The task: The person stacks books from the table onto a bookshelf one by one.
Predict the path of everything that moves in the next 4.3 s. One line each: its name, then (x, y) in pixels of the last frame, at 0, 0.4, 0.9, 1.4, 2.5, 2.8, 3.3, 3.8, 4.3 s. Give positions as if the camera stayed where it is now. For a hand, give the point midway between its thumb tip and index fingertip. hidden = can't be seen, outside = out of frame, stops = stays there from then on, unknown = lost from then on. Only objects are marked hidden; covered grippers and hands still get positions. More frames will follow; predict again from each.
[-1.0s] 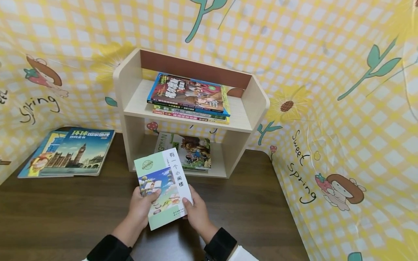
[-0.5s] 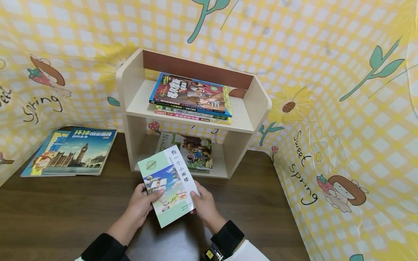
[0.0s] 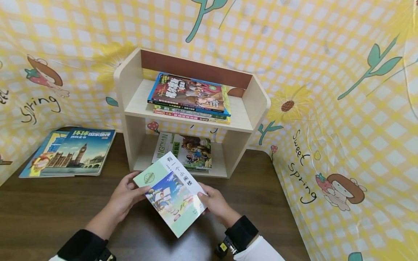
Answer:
pale green and white paperback: (172, 193) (174, 197) (176, 198) (177, 191) (171, 169) (173, 167) (181, 155) (186, 127) (189, 113)
left hand: (140, 178) (144, 182) (147, 187) (146, 183) (141, 172) (142, 171) (147, 160) (150, 132) (154, 115)
right hand: (190, 186) (191, 186) (193, 185) (197, 177) (188, 176) (192, 174) (203, 167) (210, 140) (214, 125)

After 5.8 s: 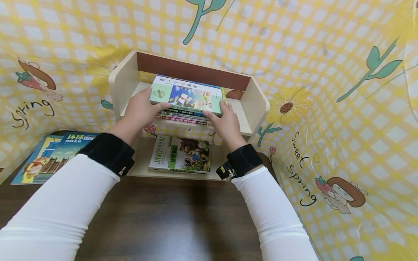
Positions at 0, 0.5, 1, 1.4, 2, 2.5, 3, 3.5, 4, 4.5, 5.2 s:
blue book with Big Ben cover: (68, 152) (68, 152) (68, 152) (68, 152) (68, 152) (68, 152) (71, 150) (73, 152) hidden hidden (58, 188)
left hand: (156, 94) (156, 94) (155, 92) (138, 103) (55, 134) (51, 160) (52, 167) (51, 172) unknown

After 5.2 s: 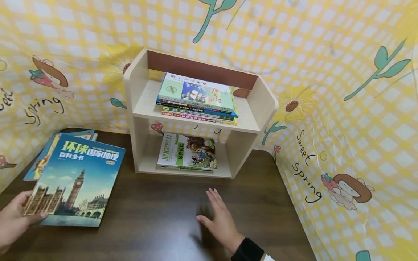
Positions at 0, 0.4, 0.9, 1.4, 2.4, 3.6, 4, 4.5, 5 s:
blue book with Big Ben cover: (78, 181) (115, 189) (165, 184) (179, 177) (190, 196) (186, 197) (185, 184) (185, 172) (187, 171)
left hand: (46, 201) (81, 206) (134, 201) (153, 196) (141, 177) (150, 186) (150, 182) (150, 176) (155, 176)
right hand: (196, 203) (193, 198) (188, 189) (196, 186) (209, 188) (208, 178) (210, 175) (204, 178) (204, 181)

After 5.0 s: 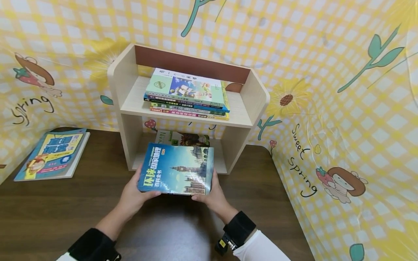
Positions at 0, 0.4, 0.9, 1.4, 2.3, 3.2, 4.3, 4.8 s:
blue book with Big Ben cover: (177, 169) (177, 171) (178, 170) (179, 161) (181, 151) stops
left hand: (147, 174) (148, 176) (152, 174) (154, 166) (157, 157) (158, 152) (157, 152) (139, 169)
right hand: (196, 178) (196, 178) (196, 177) (196, 169) (195, 162) (195, 157) (196, 168) (190, 184)

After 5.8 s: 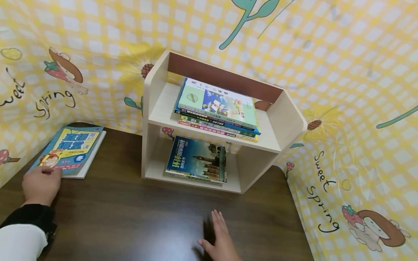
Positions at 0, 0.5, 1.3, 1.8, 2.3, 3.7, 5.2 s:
blue and yellow cartoon book: (67, 151) (70, 151) (70, 160) hidden hidden (170, 191) (191, 213)
left hand: (49, 171) (45, 169) (40, 178) unknown
right hand: (199, 224) (203, 228) (205, 228) (207, 229) (209, 229) (190, 205) (216, 205)

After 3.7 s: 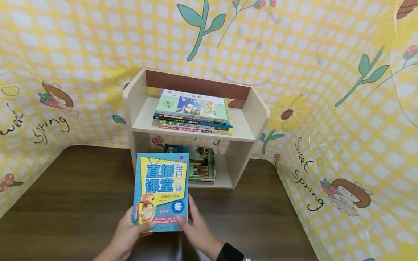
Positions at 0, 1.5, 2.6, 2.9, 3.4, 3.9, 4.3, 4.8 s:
blue and yellow cartoon book: (161, 191) (182, 209) (182, 203) (182, 199) (178, 191) (171, 185) (176, 175) (187, 147)
left hand: (145, 212) (151, 193) (152, 196) (151, 195) (147, 192) (139, 191) (142, 184) (152, 155)
right hand: (178, 200) (204, 198) (203, 187) (206, 181) (205, 183) (197, 191) (204, 185) (216, 160)

